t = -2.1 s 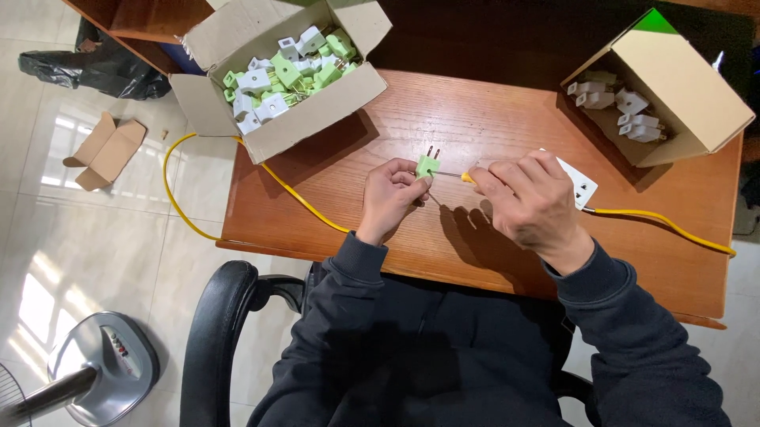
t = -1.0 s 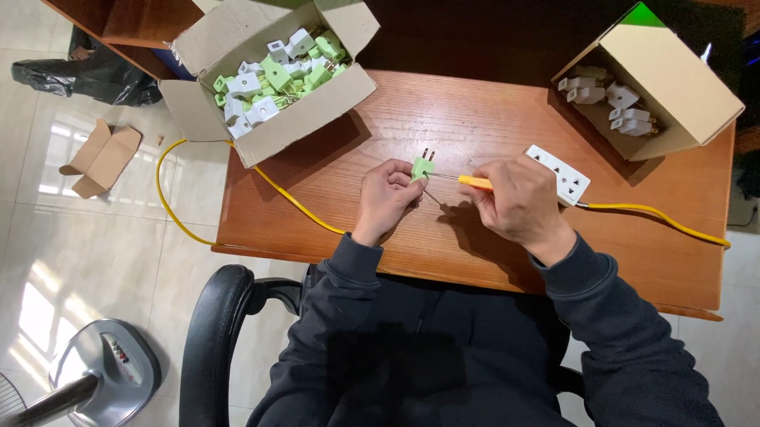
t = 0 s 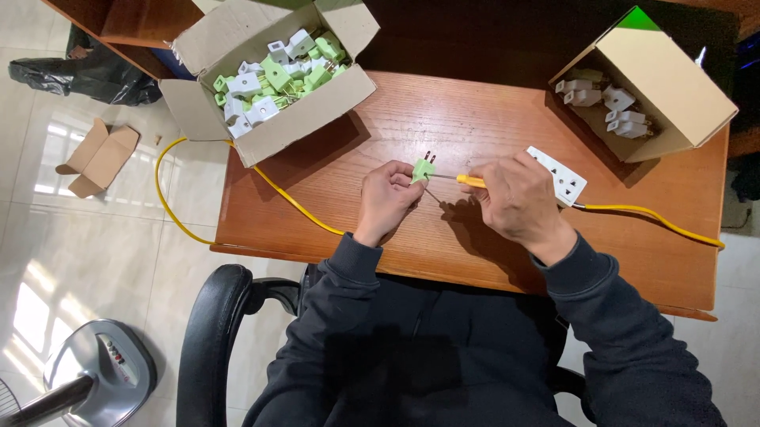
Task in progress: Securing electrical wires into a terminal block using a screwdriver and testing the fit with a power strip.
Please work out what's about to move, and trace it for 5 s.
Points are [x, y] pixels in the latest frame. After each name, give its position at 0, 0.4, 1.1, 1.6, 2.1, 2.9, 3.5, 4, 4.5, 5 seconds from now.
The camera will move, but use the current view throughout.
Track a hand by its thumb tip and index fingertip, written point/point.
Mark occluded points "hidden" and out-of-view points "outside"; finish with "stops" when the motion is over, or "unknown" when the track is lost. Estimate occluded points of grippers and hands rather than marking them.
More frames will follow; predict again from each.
yellow and red screwdriver: [463, 179] [468, 179] [469, 176] [474, 186] [465, 190] [467, 206] [467, 204] [476, 205] [488, 185] [462, 166]
left hand: [424, 185]/[419, 176] [421, 184]/[416, 176] [420, 184]/[415, 176] [421, 188]/[416, 178] [422, 190]/[417, 179] [422, 191]/[419, 182] [424, 194]/[423, 183] [424, 195]/[423, 185] [421, 186]/[416, 175] [434, 175]/[421, 161]
right hand: [460, 186]/[473, 174] [459, 187]/[486, 178] [466, 186]/[490, 176] [471, 197]/[492, 192] [473, 186]/[481, 183] [460, 207]/[470, 202] [468, 201]/[472, 202] [463, 204]/[469, 203] [476, 194]/[477, 184] [448, 173]/[451, 156]

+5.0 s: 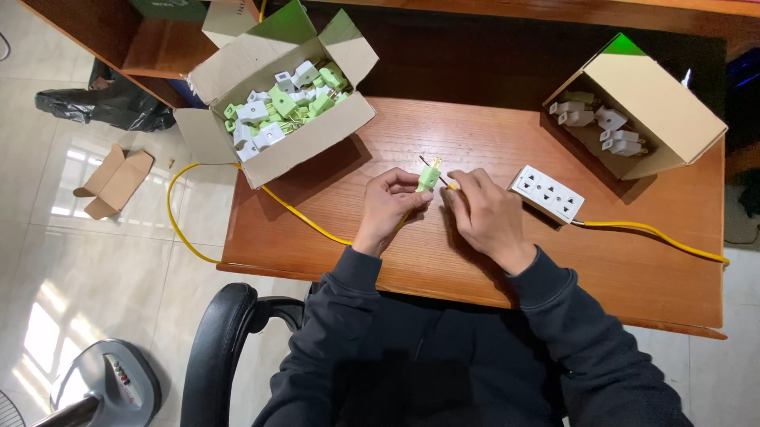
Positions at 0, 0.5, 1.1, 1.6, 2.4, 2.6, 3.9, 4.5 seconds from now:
green plug on yellow cord: [429, 178] [440, 184] [434, 182] [421, 175] [447, 199] [445, 204] [465, 186] hidden
white power strip: [547, 195] [547, 195] [547, 195] [547, 195] [547, 195] [547, 195] [513, 192] [492, 199]
left hand: [434, 194]/[421, 180] [436, 199]/[433, 182] [422, 188]/[424, 176] [400, 180]/[419, 190] [444, 209]/[440, 195] [448, 211]/[446, 199] [456, 195]/[461, 178] [445, 203]/[449, 190]
right hand: [447, 192]/[450, 175] [435, 184]/[445, 179] [443, 199]/[454, 183] [448, 201]/[455, 183] [444, 206]/[452, 188] [445, 210]/[453, 197] [506, 214]/[520, 175] [478, 220]/[486, 181]

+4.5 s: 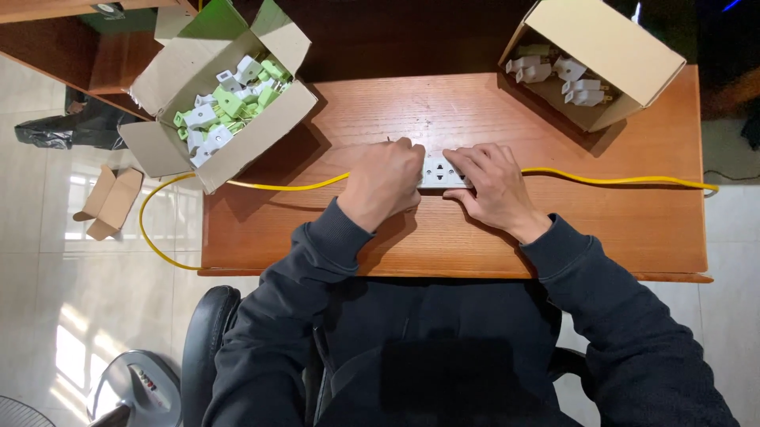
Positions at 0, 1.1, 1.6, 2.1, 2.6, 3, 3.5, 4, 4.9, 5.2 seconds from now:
yellow and red screwdriver: hidden [398, 181] [375, 148] [354, 117] stops
left hand: [407, 182]/[409, 168] [423, 196]/[413, 151] [389, 139]/[384, 122] [420, 196]/[416, 150] [421, 197]/[413, 150] [420, 192]/[413, 156] stops

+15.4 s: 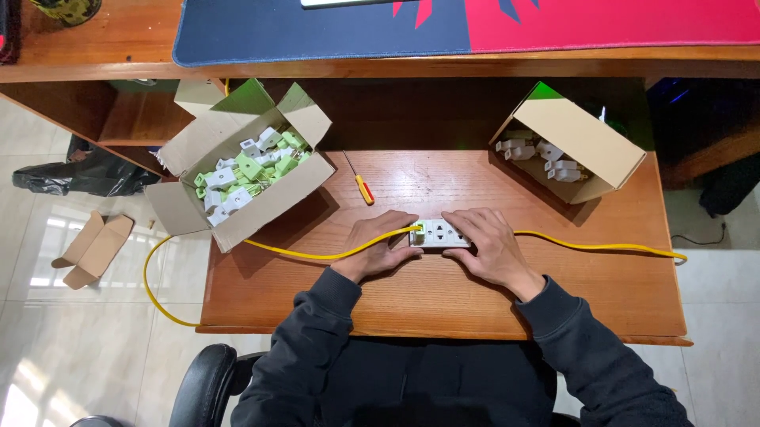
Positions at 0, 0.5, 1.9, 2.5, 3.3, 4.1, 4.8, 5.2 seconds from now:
green plug on yellow cord: [418, 231] [421, 231] [440, 227] [443, 230] [428, 231] stops
left hand: [419, 252]/[419, 220] [427, 243]/[426, 221] [449, 239]/[446, 218] [450, 239]/[446, 221] [418, 249]/[415, 219] stops

